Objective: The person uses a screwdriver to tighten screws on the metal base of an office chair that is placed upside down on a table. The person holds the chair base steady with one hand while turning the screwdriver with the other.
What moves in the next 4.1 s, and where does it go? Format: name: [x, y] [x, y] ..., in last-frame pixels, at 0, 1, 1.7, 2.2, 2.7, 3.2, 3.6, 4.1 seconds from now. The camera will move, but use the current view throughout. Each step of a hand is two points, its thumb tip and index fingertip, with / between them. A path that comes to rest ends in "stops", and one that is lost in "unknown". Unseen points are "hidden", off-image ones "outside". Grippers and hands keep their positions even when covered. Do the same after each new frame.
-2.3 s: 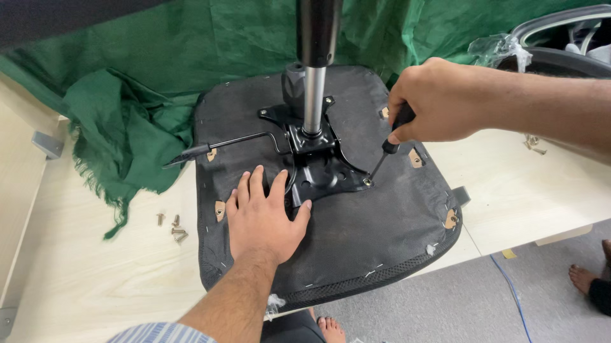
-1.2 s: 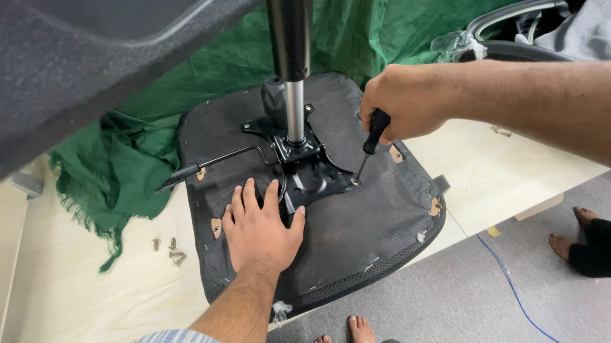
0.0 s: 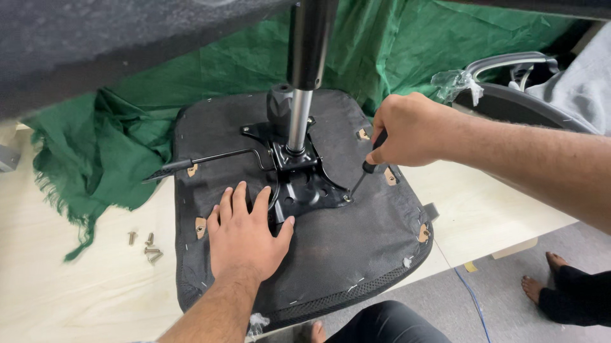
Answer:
black-handled screwdriver: [369, 166] [373, 168] [371, 164] [369, 166] [361, 165] [363, 163] [375, 162] [382, 165]
right hand: [373, 163]/[385, 150] [375, 163]/[386, 153] [379, 164]/[381, 153] [377, 164]/[385, 156] [361, 162]/[366, 149] [363, 160]/[370, 148] [380, 168]/[384, 152] [388, 169]/[393, 158]

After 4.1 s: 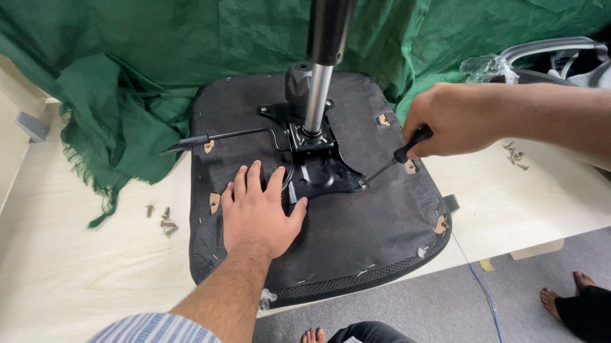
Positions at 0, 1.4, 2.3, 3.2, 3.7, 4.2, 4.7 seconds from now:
black-handled screwdriver: [402, 154] [393, 155] [390, 154] [386, 152] [385, 151] [381, 156] [391, 149]
right hand: [408, 159]/[413, 148] [396, 150]/[410, 147] [405, 154]/[394, 144] [390, 144]/[394, 141] [384, 139]/[391, 134] [383, 152]/[388, 146] [394, 131]/[396, 136]

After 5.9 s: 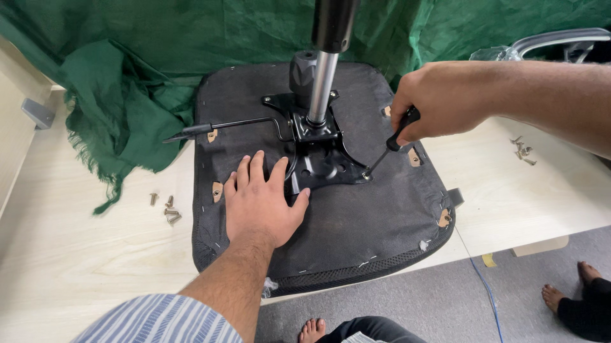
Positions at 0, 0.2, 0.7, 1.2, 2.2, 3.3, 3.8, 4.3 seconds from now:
right hand: [401, 144]/[405, 131] [401, 148]/[398, 133] [404, 128]/[401, 126] [398, 133]/[427, 138] [397, 121]/[418, 127] [413, 142]/[412, 131] [398, 129]/[410, 123] [384, 122]/[392, 120]

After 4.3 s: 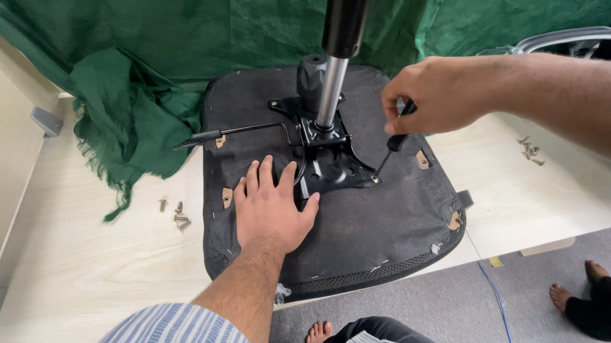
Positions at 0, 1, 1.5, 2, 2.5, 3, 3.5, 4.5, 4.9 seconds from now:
black-handled screwdriver: [395, 143] [397, 145] [403, 147] [397, 147] [396, 152] [405, 154] [411, 157] [409, 147] [406, 146]
right hand: [391, 125]/[399, 124] [399, 135]/[398, 128] [407, 127]/[417, 131] [400, 129]/[396, 134] [400, 143]/[395, 144] [411, 137]/[403, 139] [410, 139]/[409, 146] [407, 124]/[416, 110] [412, 127]/[407, 115]

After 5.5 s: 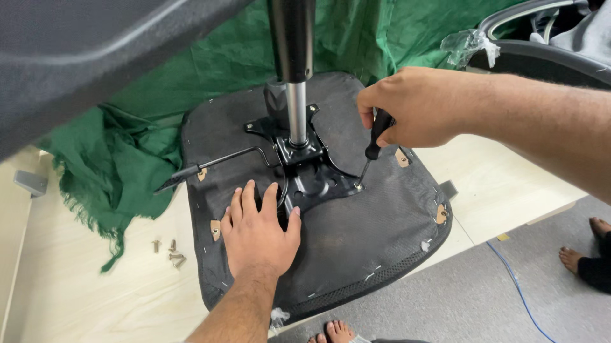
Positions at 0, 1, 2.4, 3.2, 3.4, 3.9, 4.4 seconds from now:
black-handled screwdriver: [372, 152] [376, 148] [376, 150] [384, 148] [384, 150] [383, 147] [376, 148]
right hand: [386, 144]/[380, 127] [372, 133]/[376, 129] [372, 135]/[386, 125] [383, 133]/[390, 125] [383, 134]/[390, 127] [382, 130]/[390, 125] [369, 129]/[382, 127]

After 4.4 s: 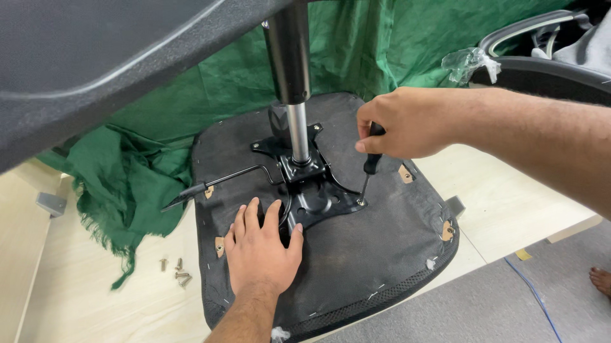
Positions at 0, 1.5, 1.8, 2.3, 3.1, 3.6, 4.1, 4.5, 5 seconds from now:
right hand: [364, 146]/[378, 143] [345, 143]/[376, 135] [363, 140]/[366, 133] [356, 139]/[368, 138] [364, 135]/[390, 138] [389, 161]/[373, 150] [391, 161]/[377, 151] [390, 160]/[377, 150] [377, 163]/[371, 152]

